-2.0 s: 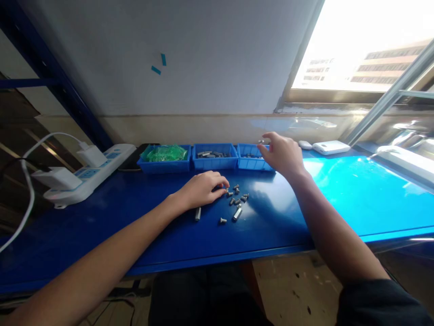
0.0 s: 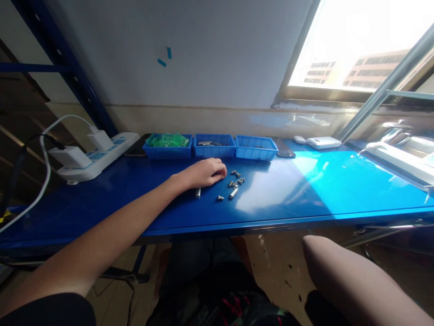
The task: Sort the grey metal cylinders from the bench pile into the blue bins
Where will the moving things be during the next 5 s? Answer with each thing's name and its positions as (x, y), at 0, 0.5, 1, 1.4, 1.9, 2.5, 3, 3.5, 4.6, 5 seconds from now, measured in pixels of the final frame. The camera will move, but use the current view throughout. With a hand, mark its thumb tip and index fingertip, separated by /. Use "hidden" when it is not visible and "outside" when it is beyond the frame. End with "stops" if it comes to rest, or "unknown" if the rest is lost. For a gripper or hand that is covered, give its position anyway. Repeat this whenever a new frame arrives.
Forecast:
left hand: (225, 177)/(225, 179) (224, 157)/(224, 149) (226, 156)/(223, 147) (231, 186)/(236, 184) (225, 161)/(220, 149) (228, 181)/(238, 176) (223, 180)/(228, 174) (232, 176)/(239, 176) (233, 187)/(241, 187) (226, 162)/(220, 156)

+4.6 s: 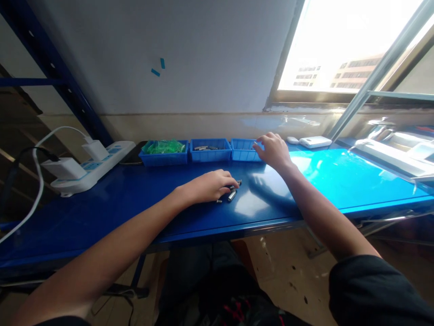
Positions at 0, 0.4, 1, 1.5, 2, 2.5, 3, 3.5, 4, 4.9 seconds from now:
short metal screw: (219, 201) (219, 201) (219, 201) (219, 201) (218, 165) (220, 164) hidden hidden hidden hidden
short metal screw: hidden hidden hidden (239, 184) (239, 182) (239, 181) (239, 180) (224, 157) hidden hidden
short metal screw: hidden hidden hidden hidden hidden hidden hidden (228, 183) (230, 184) (273, 119)
left hand: (230, 190)/(238, 190) (222, 166)/(216, 160) (228, 186)/(230, 188) (225, 170)/(223, 159) (218, 176)/(216, 172) (224, 173)/(220, 160) (238, 182)/(237, 182) (226, 160)/(218, 149) (232, 189)/(234, 190) (235, 186)/(230, 181)
right hand: (254, 142)/(256, 141) (222, 170)/(218, 166) (242, 151)/(243, 149) (228, 160)/(228, 158) (222, 169)/(219, 164) (220, 165)/(223, 171) (236, 156)/(237, 141) (225, 164)/(222, 163) (259, 141)/(261, 138) (275, 124)/(270, 121)

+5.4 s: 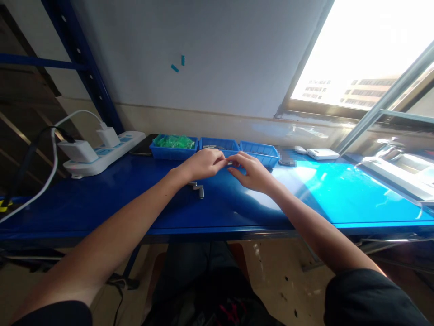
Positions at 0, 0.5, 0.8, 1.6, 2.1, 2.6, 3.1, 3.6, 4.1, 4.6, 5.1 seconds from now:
blue plastic bin: (220, 147) (220, 147) (220, 147) (220, 147) (220, 147) (220, 147) (220, 147) (220, 147) (220, 150) (229, 153) (223, 149)
grey metal cylinder: (226, 162) (272, 109) hidden hidden hidden hidden hidden hidden hidden hidden hidden
grey metal cylinder: (198, 187) (198, 187) (200, 184) (206, 175) (208, 161) hidden hidden hidden hidden hidden hidden
grey metal cylinder: (193, 184) (193, 184) (193, 184) (193, 184) (193, 184) (192, 182) (207, 151) hidden hidden hidden hidden
left hand: (227, 164)/(223, 167) (217, 168)/(215, 162) (208, 186)/(205, 183) (205, 179)/(205, 175) (213, 167)/(210, 167) (193, 188)/(192, 185) (210, 154)/(208, 150) (224, 177)/(223, 167) (234, 154)/(226, 154) (224, 165)/(222, 160) (217, 154)/(219, 150)
right hand: (229, 169)/(226, 163) (268, 123)/(266, 117) (236, 155)/(235, 150) (216, 164)/(211, 161) (210, 171)/(206, 167) (234, 143)/(235, 138) (216, 153)/(214, 151) (235, 148)/(245, 148) (259, 143)/(258, 157) (271, 152)/(267, 153) (265, 144)/(262, 145)

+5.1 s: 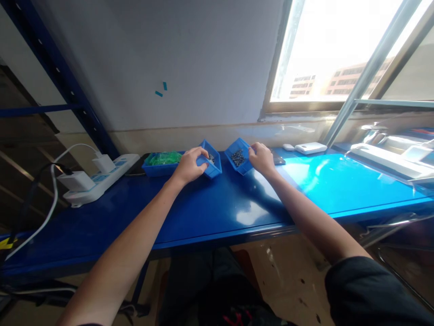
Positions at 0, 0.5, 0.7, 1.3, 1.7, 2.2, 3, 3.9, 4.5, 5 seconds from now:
blue plastic bin: (211, 159) (209, 162) (210, 162) (210, 159) (212, 160) (213, 158) (194, 152) (209, 150) stops
blue plastic bin: (240, 157) (232, 161) (233, 161) (232, 159) (232, 159) (234, 158) (234, 158) (249, 150) (241, 147) (246, 147)
left hand: (206, 165)/(207, 160) (211, 167)/(218, 162) (212, 170)/(221, 164) (221, 170)/(216, 152) (217, 170)/(214, 155) (217, 174)/(219, 156) (193, 148)/(195, 138) (197, 137)/(191, 131) (212, 154)/(215, 149) (186, 146)/(181, 140)
right hand: (251, 149)/(249, 149) (238, 152)/(241, 154) (238, 153)/(241, 155) (232, 158)/(240, 146) (232, 158)/(241, 151) (232, 159)/(241, 151) (252, 164)/(247, 151) (254, 142)/(259, 139) (243, 143)/(247, 145) (238, 152)/(241, 149)

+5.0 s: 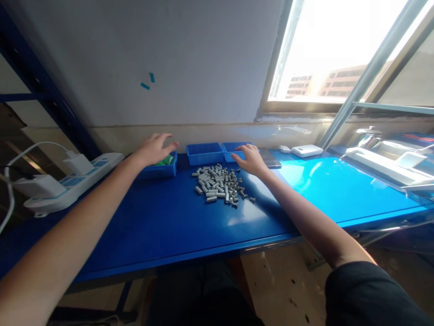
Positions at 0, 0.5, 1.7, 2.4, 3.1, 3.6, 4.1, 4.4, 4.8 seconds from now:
blue plastic bin: (159, 168) hidden (129, 111) (164, 157) (153, 158) stops
bunch of green plastic bags: (163, 160) hidden (202, 180) (202, 180) (202, 180) (211, 184) (193, 180) (181, 184) (181, 184)
small green plastic bag: hidden hidden hidden hidden hidden hidden hidden (192, 170) (191, 162)
right hand: (232, 154)/(235, 151) (212, 165)/(214, 162) (211, 170)/(211, 163) (221, 159)/(222, 149) (247, 148)/(248, 143) (229, 191)/(234, 181) (208, 165)/(216, 171) (196, 163)/(197, 165) (203, 163)/(197, 160)

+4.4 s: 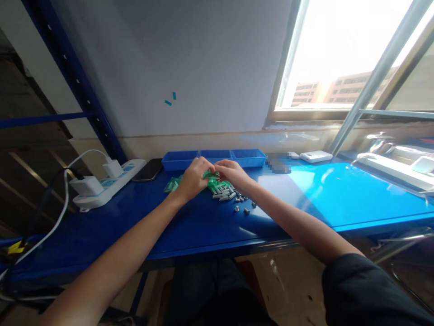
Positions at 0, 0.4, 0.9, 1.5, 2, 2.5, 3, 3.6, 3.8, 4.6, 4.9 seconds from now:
small green plastic bag: hidden hidden hidden (206, 165) (205, 164) (191, 156) hidden hidden hidden hidden hidden
small green plastic bag: hidden (168, 189) (168, 189) hidden hidden (181, 183) (206, 172) (172, 104) (185, 155) hidden hidden
left hand: (208, 173)/(212, 173) (212, 165)/(211, 156) (183, 166)/(177, 159) (203, 166)/(201, 164) (200, 157)/(204, 168) (188, 174)/(181, 171) (207, 170)/(209, 169) (176, 110)/(171, 105) (190, 155)/(181, 150) (201, 167)/(202, 167) (197, 165)/(198, 163)
right hand: (212, 166)/(213, 168) (219, 166)/(213, 163) (217, 168)/(214, 161) (211, 163)/(209, 176) (215, 170)/(205, 166) (215, 170)/(211, 163) (214, 165)/(212, 177) (220, 164)/(215, 158) (220, 165)/(215, 159) (229, 168)/(230, 164) (229, 170)/(230, 167)

